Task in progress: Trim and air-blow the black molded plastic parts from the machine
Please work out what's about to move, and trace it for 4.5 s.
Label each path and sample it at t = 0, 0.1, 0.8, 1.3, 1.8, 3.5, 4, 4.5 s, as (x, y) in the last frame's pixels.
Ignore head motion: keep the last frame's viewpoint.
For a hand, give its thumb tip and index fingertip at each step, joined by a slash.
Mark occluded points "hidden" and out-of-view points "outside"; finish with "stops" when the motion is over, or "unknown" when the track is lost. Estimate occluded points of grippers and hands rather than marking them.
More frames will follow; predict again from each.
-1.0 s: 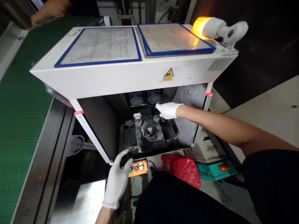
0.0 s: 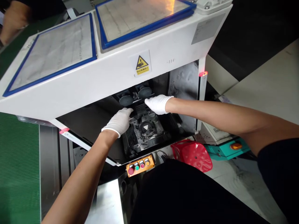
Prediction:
left hand: (127, 117)/(133, 111) (126, 119)/(132, 111) (127, 121)/(132, 112) (129, 122)/(133, 112) (132, 121)/(133, 112) outside outside unknown
right hand: (156, 110)/(147, 103) (156, 110)/(147, 103) (153, 112)/(149, 105) (152, 113)/(148, 105) (152, 113)/(148, 106) (142, 213)/(146, 191) outside outside

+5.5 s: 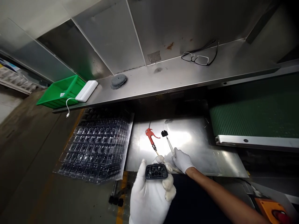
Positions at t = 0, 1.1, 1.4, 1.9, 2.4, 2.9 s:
black molded plastic part: (156, 172) (124, 153) (128, 151) (126, 163) (129, 168) (131, 166)
left hand: (147, 160)/(161, 160) (123, 147)/(131, 148) (126, 145)/(134, 145) (121, 156)/(134, 147) (141, 173)/(143, 155) (142, 169)/(142, 159)

